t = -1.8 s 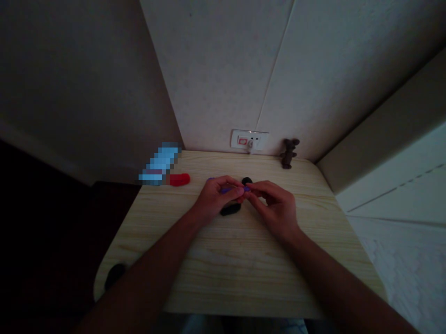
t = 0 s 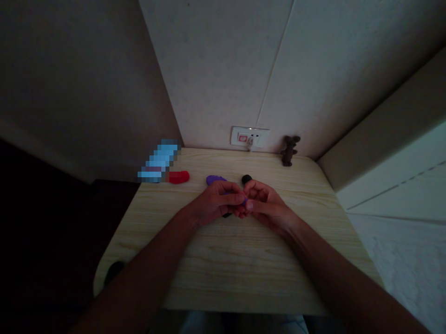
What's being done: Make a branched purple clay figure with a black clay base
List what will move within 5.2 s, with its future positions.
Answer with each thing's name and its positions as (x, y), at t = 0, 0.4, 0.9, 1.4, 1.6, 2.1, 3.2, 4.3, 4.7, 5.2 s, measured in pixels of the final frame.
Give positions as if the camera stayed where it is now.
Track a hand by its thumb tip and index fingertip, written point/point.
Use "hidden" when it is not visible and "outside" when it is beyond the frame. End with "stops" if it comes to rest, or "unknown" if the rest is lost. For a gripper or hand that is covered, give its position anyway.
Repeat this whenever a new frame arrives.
right hand: (245, 205)/(245, 196) (246, 203)/(246, 197) (244, 201)/(246, 195) (244, 205)/(246, 196) (244, 205)/(247, 197) (245, 204)/(247, 198) (243, 201)/(246, 196) (245, 196)/(240, 193) (245, 200)/(236, 190) (242, 203)/(241, 192)

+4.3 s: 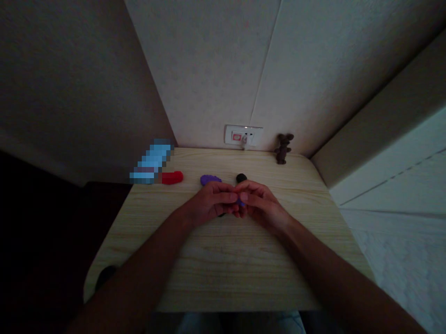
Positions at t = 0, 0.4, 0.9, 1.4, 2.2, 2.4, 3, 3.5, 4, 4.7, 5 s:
thin purple clay stick: (240, 200) (238, 196) (239, 195) (240, 202) (238, 201) (238, 206) (237, 195) (226, 186) stops
left hand: (240, 198)/(242, 201) (239, 194)/(242, 198) (237, 191)/(242, 195) (238, 198)/(240, 202) (235, 196)/(240, 201) (236, 200)/(240, 205) (238, 195)/(240, 194) (240, 190)/(235, 184) (241, 192)/(237, 187) (240, 191)/(235, 183) (240, 189)/(235, 184)
right hand: (239, 195)/(234, 192) (238, 200)/(230, 190) (235, 202)/(235, 191) (242, 194)/(239, 199) (240, 207)/(235, 199) (244, 204)/(237, 202) (239, 199)/(236, 189) (239, 191)/(241, 185) (236, 199)/(240, 185) stops

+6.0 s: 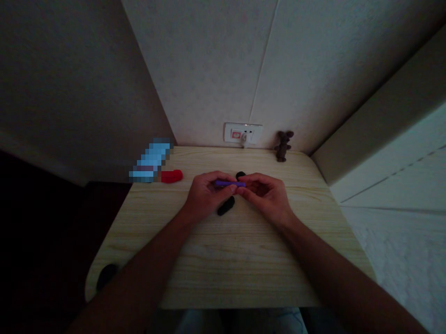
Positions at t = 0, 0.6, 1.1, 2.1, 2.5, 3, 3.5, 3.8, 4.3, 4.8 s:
thin purple clay stick: (230, 184) (233, 183) (237, 185) (240, 183) (236, 184) (232, 182) (238, 184) (240, 182) (241, 184) (247, 186)

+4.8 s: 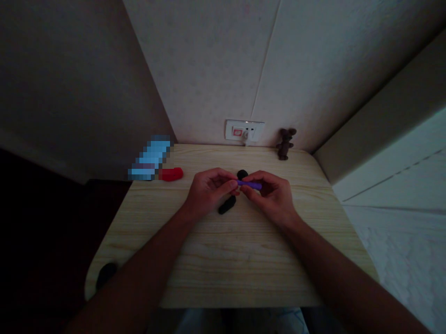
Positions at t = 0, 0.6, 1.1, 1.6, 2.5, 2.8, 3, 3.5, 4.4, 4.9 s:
thin purple clay stick: (248, 185) (249, 183) (246, 187) (247, 188) (245, 189) (244, 190) (240, 185) (247, 181) (232, 186) (231, 183)
left hand: (243, 183)/(236, 181) (241, 183)/(237, 177) (237, 184)/(238, 182) (237, 186)/(238, 184) (238, 185)/(237, 185) (238, 187)/(235, 187) (237, 185)/(238, 184) (236, 179)/(235, 173) (242, 187)/(242, 190) (241, 185)/(238, 181)
right hand: (239, 189)/(243, 182) (240, 187)/(243, 180) (239, 192)/(241, 184) (239, 193)/(241, 187) (237, 193)/(240, 185) (237, 195)/(239, 188) (240, 191)/(239, 183) (248, 180)/(241, 178) (243, 190)/(244, 182) (241, 189)/(243, 183)

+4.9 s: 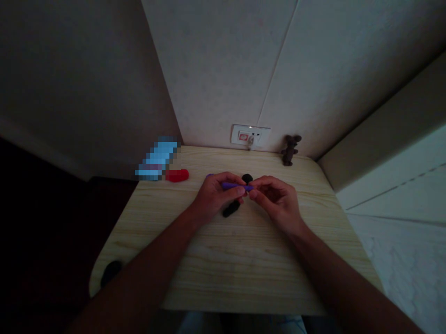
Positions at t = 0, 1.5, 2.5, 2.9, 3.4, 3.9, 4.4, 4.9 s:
thin purple clay stick: (237, 186) (205, 155) (225, 164) (227, 167) (228, 169) (228, 170) (228, 172) (228, 176)
purple clay lump: (210, 176) (210, 176) (232, 177) (234, 181) (233, 183) (235, 184) (234, 187) (234, 190)
left hand: (247, 189)/(244, 185) (202, 154)/(201, 154) (238, 184)/(232, 162) (241, 187)/(233, 165) (240, 189)/(234, 167) (240, 186)/(234, 167) (240, 188)/(235, 169) (236, 185)/(235, 174)
right hand: (247, 193)/(249, 187) (238, 183)/(236, 178) (240, 181)/(237, 170) (242, 184)/(238, 184) (242, 187)/(239, 182) (245, 179)/(243, 181) (241, 184)/(239, 186) (249, 174)/(252, 175)

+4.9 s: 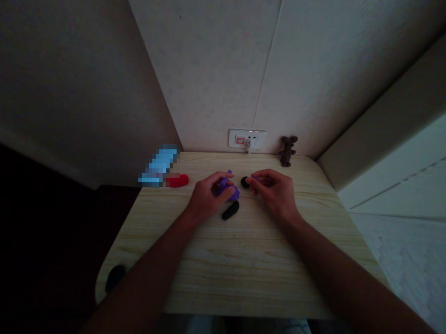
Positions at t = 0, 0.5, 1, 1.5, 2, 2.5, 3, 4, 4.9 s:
thin purple clay stick: (226, 179) (225, 175) (232, 179) (236, 183) (238, 182) (238, 180) (237, 181) (245, 186) (235, 186)
left hand: (234, 188)/(233, 177) (229, 176)/(218, 173) (236, 182)/(229, 174) (241, 187)/(241, 183) (238, 182)/(238, 184) (238, 183)/(236, 183) (238, 183)/(235, 178) (245, 193)/(236, 174) (242, 189)/(239, 184)
right hand: (246, 177)/(250, 177) (240, 184)/(244, 180) (241, 183)/(240, 179) (237, 189)/(250, 181) (239, 183)/(244, 182) (237, 188)/(237, 182) (235, 188)/(240, 184) (240, 186)/(241, 186) (237, 195)/(241, 188)

